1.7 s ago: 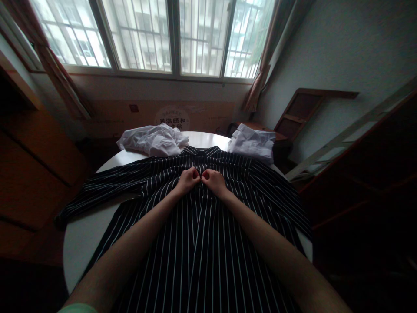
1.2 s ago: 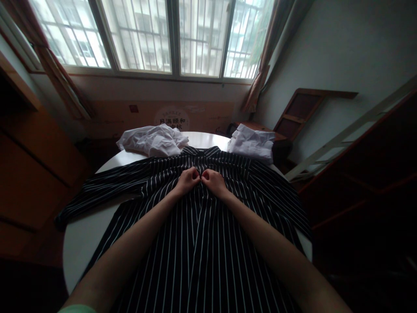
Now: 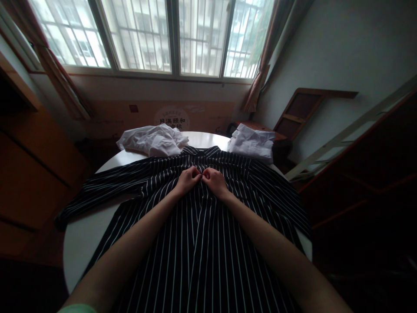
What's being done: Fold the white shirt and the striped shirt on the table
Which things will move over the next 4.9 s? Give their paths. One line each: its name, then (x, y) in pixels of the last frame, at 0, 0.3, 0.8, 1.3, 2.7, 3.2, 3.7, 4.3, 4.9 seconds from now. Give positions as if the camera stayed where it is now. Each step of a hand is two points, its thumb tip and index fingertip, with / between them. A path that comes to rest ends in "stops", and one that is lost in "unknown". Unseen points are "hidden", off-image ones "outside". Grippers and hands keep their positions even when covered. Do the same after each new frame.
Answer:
left hand: (200, 175)/(199, 177) (200, 175)/(198, 177) (199, 176)/(198, 177) (199, 176)/(198, 176) (194, 169)/(195, 173) (195, 178)/(196, 176) (195, 175)/(197, 172) (198, 183)/(199, 180) (199, 181)/(199, 181)
right hand: (203, 176)/(203, 177) (203, 176)/(203, 176) (202, 175)/(202, 176) (203, 175)/(202, 175) (207, 172)/(206, 172) (206, 180)/(203, 179) (204, 177)/(203, 174) (202, 184)/(202, 179) (204, 186)/(202, 180)

